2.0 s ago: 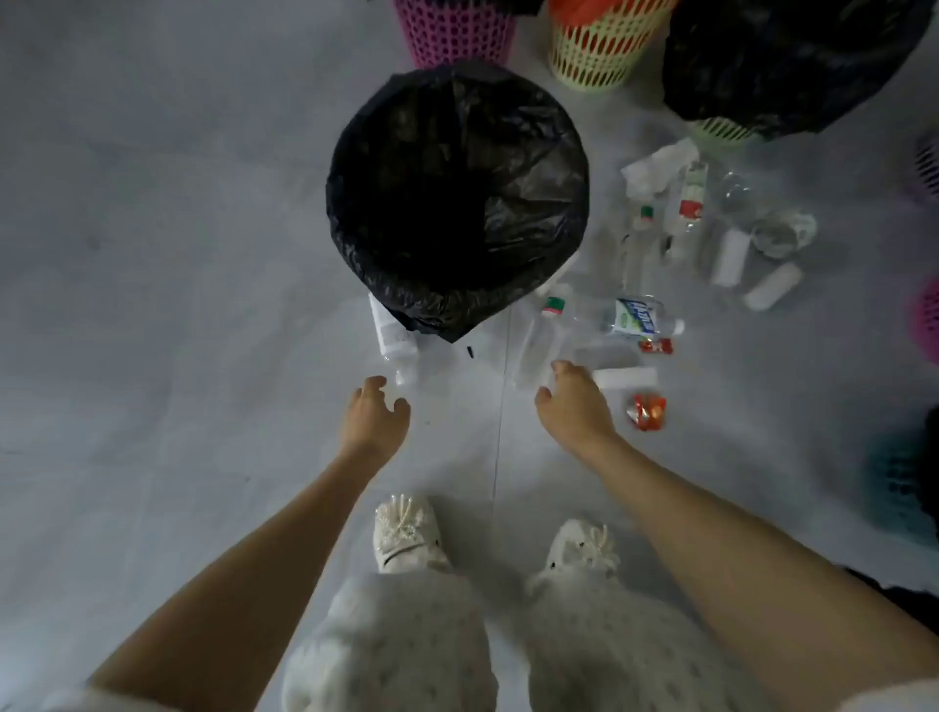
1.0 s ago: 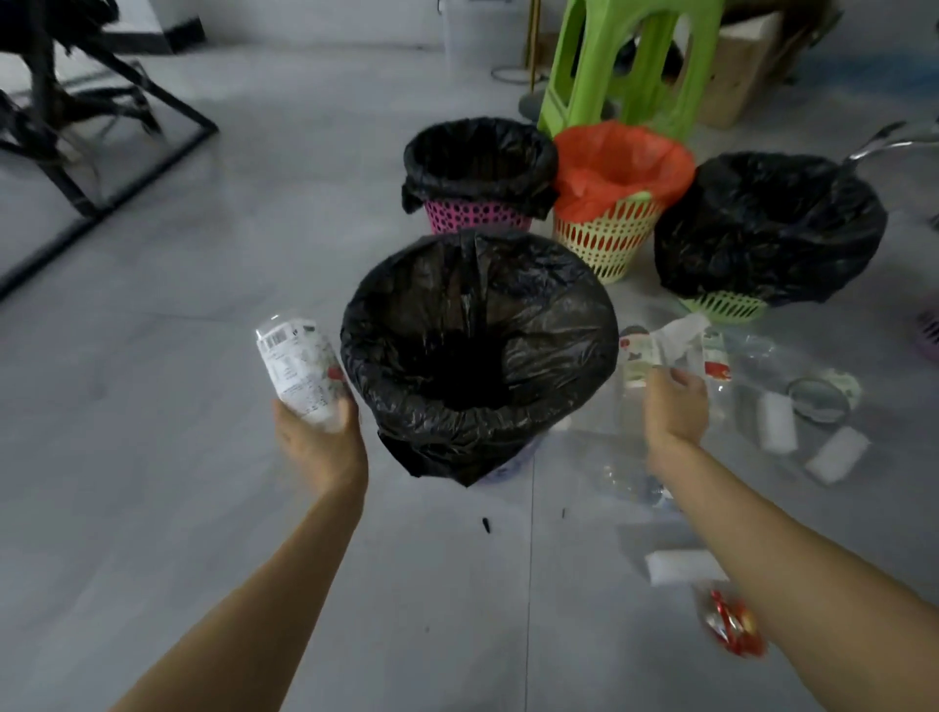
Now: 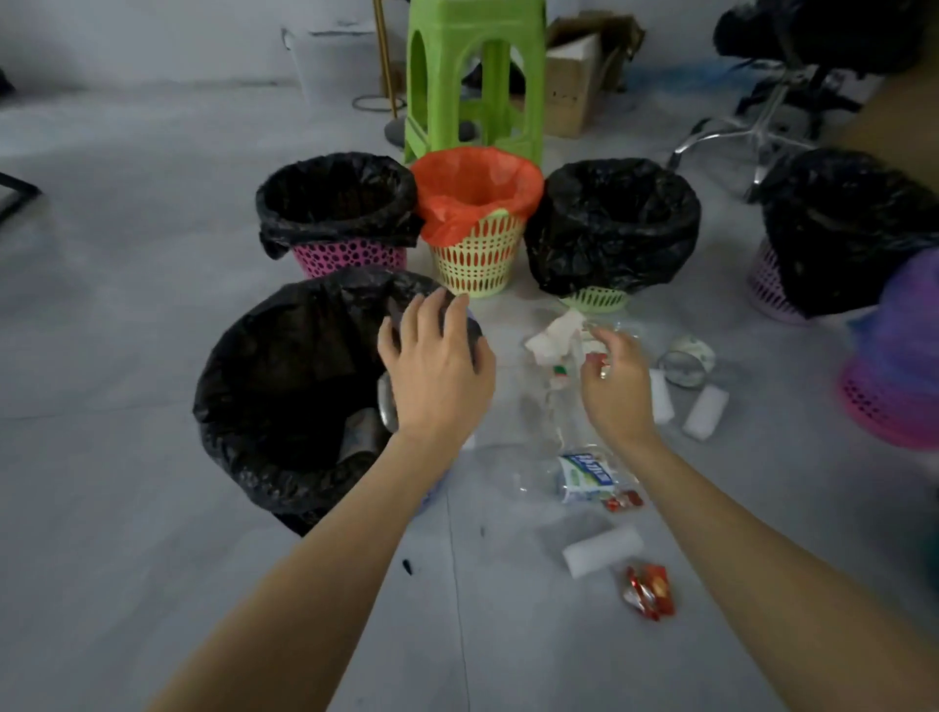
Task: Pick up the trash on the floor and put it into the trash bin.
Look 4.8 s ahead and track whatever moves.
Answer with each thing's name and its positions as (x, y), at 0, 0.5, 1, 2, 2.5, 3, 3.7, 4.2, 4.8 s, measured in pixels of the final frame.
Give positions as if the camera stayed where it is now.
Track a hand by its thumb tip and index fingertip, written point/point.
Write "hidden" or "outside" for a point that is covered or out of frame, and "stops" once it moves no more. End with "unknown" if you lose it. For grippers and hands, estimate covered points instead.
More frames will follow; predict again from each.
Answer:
clear tea bottle with green neck band: (387, 402) (387, 402) (387, 402) (387, 402) (379, 418) (380, 420) (372, 421) stops
bottle with blue label and white cap: (575, 476) (575, 476) (588, 498) (388, 233) (352, 336) (326, 410) stops
white foam block: (603, 551) (603, 551) (602, 590) (508, 278) (358, 357) stops
crumpled orange snack wrapper: (648, 590) (648, 590) (608, 503) (518, 307) (465, 337) (421, 362) stops
white foam block: (660, 396) (660, 396) (660, 396) (660, 396) (660, 396) (660, 396) (660, 396) (660, 396) (637, 404)
white foam block: (706, 413) (706, 413) (706, 413) (706, 413) (706, 413) (706, 413) (706, 413) (706, 413) (675, 402)
left hand: (477, 339)/(461, 303) (593, 494)/(590, 439) (579, 531)/(563, 475) (406, 281)/(328, 207) (272, 371)/(232, 339) (250, 382)/(226, 355) (514, 299)/(507, 283) (615, 419)/(564, 386) (591, 443)/(543, 398)
right hand: (589, 356)/(588, 338) (641, 552)/(640, 493) (628, 600)/(603, 547) (502, 290)/(526, 266) (358, 445)/(344, 371) (355, 392)/(349, 394) (624, 324)/(624, 324) (682, 412)/(700, 406) (641, 418)/(660, 415)

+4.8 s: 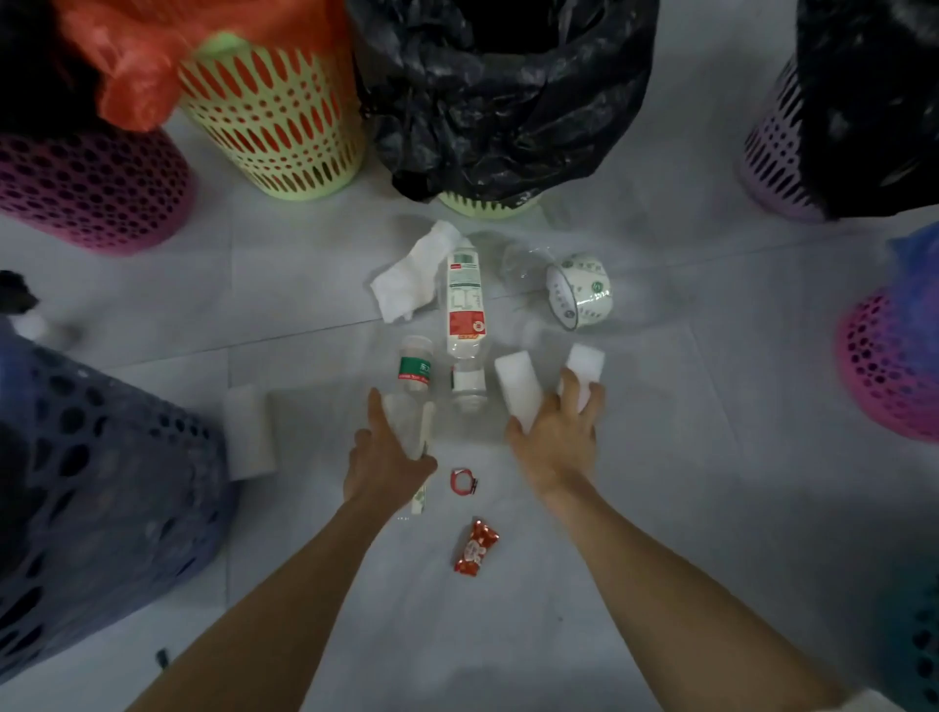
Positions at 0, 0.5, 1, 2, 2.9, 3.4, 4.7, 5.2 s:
clear tea bottle with leaf label: (412, 411) (304, 375) hidden outside stops
white foam block: (518, 386) (436, 304) hidden outside stops
white foam block: (582, 370) (356, 331) outside outside stops
clear bottle with red and white label: (465, 320) (465, 320) (465, 320) (465, 320) (448, 344) (456, 359) outside outside
small red candy wrapper: (475, 546) (475, 546) (475, 546) (475, 546) (475, 546) (456, 525) hidden outside
left hand: (435, 459)/(370, 389) (336, 431)/(249, 327) unknown
right hand: (517, 413)/(552, 398) (408, 341)/(449, 322) unknown

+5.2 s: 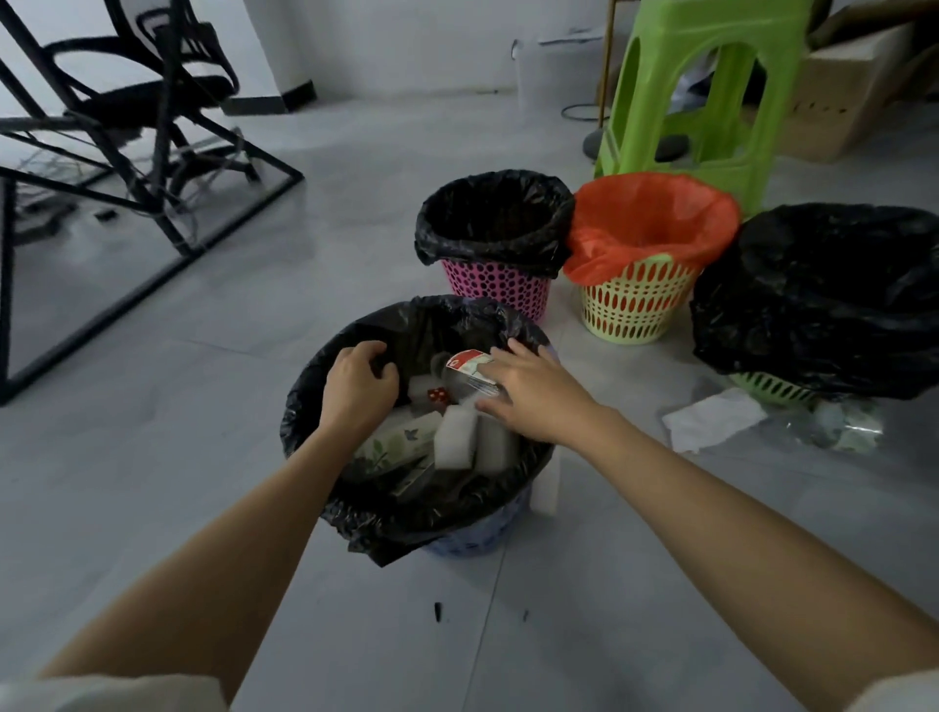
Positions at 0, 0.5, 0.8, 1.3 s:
clear bottle with red and white label: (472, 373) (491, 385) stops
left hand: (393, 362)/(383, 340) (620, 317)/(617, 293) (658, 440)/(631, 409) (572, 476)/(554, 442)
right hand: (476, 395)/(477, 358) (677, 373)/(660, 364) (730, 460)/(731, 433) (688, 458)/(679, 428)

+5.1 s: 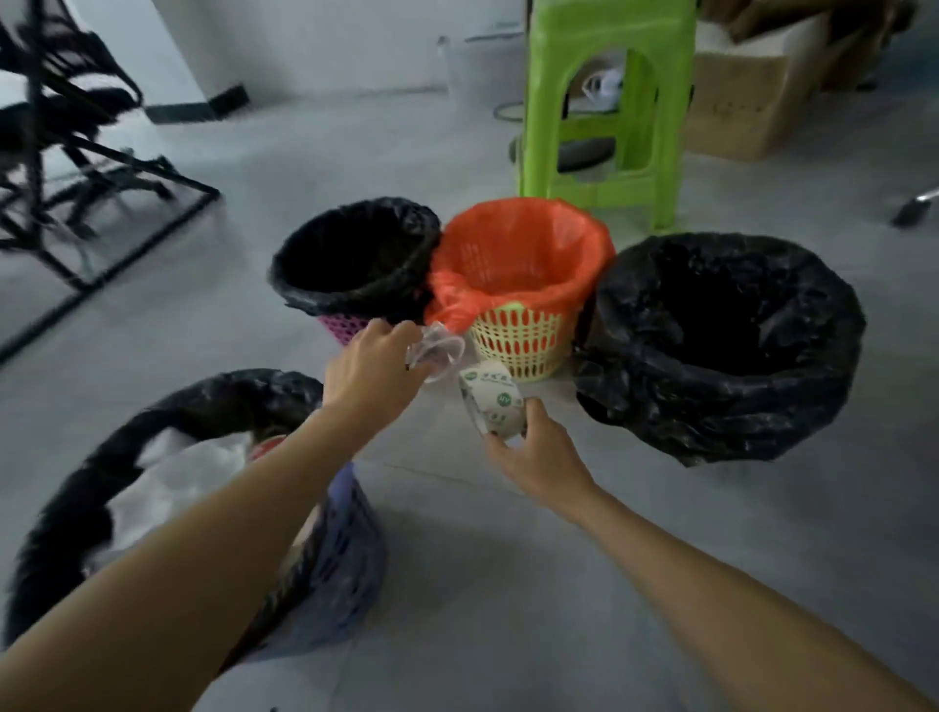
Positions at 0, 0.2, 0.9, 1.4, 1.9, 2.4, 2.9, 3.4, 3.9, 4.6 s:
blue perforated bin with black liner: (213, 521) (213, 521) (213, 521) (132, 548) outside outside stops
clear plastic cup: (436, 349) (255, 327) (61, 444) outside outside outside outside outside hidden hidden
tape roll with green print: (493, 398) (368, 345) (207, 443) (29, 464) stops
white foam block: (302, 414) (302, 414) (302, 414) (302, 414) (302, 414) (273, 422) (279, 447) (143, 340) outside outside
left hand: (436, 353)/(420, 332) (271, 333)/(252, 312) (124, 413)/(129, 394) (59, 419)/(90, 391) (27, 404)/(26, 386) (107, 405)/(73, 379) (111, 405)/(78, 380) (64, 403)/(72, 400) outside outside
right hand: (483, 430)/(506, 419) (357, 385)/(382, 364) (192, 420)/(187, 400) (192, 398)/(192, 375) (126, 391)/(116, 411) (281, 427)/(281, 403) (299, 459)/(289, 437) (145, 358)/(161, 331) outside/(21, 521) outside

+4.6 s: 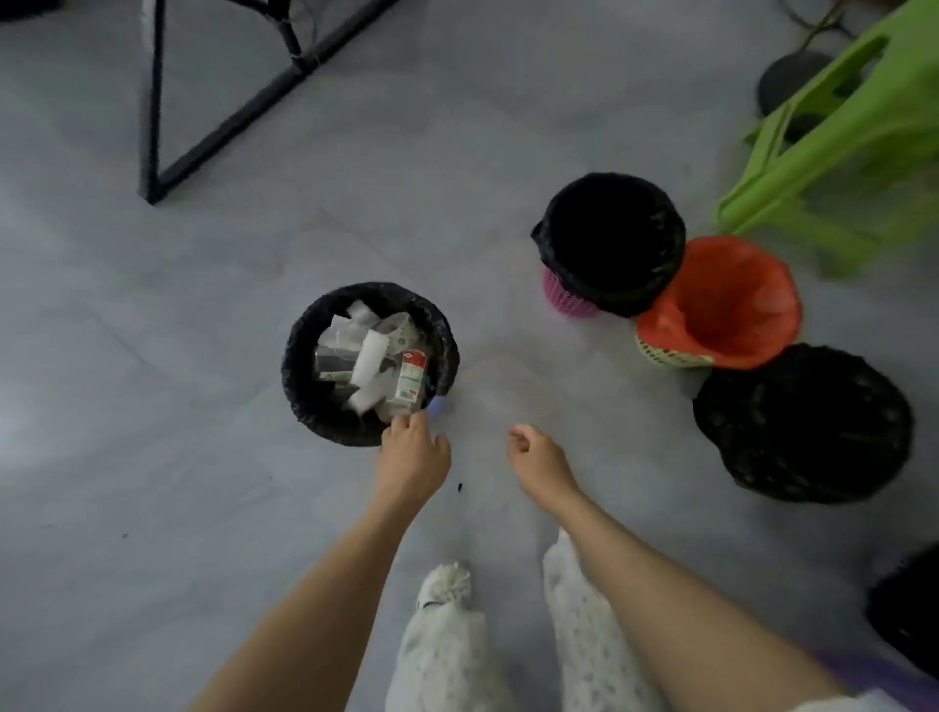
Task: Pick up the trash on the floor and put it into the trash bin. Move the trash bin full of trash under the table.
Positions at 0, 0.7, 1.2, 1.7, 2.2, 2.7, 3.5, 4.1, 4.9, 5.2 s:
blue perforated bin with black liner: (370, 363) (370, 363) (370, 363) (370, 363) (370, 363) (370, 363) (356, 365) outside outside outside
small bin with black liner: hidden outside outside outside (560, 692) (506, 481) (499, 426) (187, 302) outside outside
left hand: (435, 435)/(422, 416) outside outside outside (428, 661)/(433, 616) (310, 501)/(306, 487) (337, 435)/(333, 430) outside outside outside
right hand: (512, 443)/(509, 433) outside outside outside outside (487, 558)/(501, 567) (488, 486)/(488, 488) (208, 391)/(233, 393) outside outside

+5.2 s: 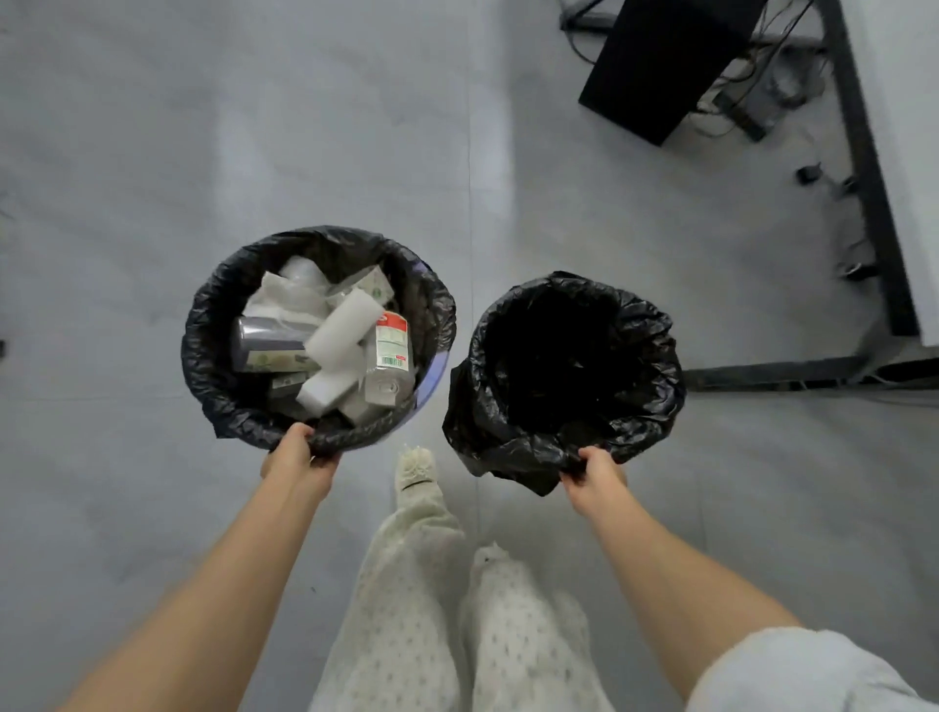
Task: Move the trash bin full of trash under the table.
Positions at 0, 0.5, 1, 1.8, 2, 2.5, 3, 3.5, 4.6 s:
blue perforated bin with black liner: (318, 339) (362, 308) (392, 313) (381, 88) (380, 32) outside outside outside outside
small bin with black liner: (565, 379) (545, 349) (553, 361) (536, 295) (536, 295) hidden hidden hidden hidden
clear tea bottle with leaf label: (273, 346) (273, 346) (273, 346) outside outside outside outside outside outside
white foam block: (329, 385) (329, 385) (329, 385) outside outside outside outside outside outside
white foam block: (357, 410) (357, 410) (357, 410) (366, 24) outside outside outside outside outside
clear bottle with red and white label: (387, 358) (387, 358) (387, 358) (428, 192) (431, 150) outside outside outside outside
white paper tissue: (285, 299) (285, 299) (285, 299) outside outside outside outside outside outside
white foam block: (304, 275) (304, 275) (304, 275) (384, 51) (401, 13) outside outside outside outside
tape roll with green print: (362, 288) (362, 288) (362, 288) (437, 105) (450, 71) outside outside outside outside
white foam block: (343, 327) (343, 327) (343, 327) outside outside outside outside outside outside
left hand: (316, 439)/(308, 428) (369, 368)/(361, 366) (393, 355)/(385, 350) (296, 15)/(295, 5) outside outside outside outside outside
right hand: (574, 457)/(581, 456) (538, 410)/(539, 412) (549, 397)/(552, 407) outside outside outside outside outside outside

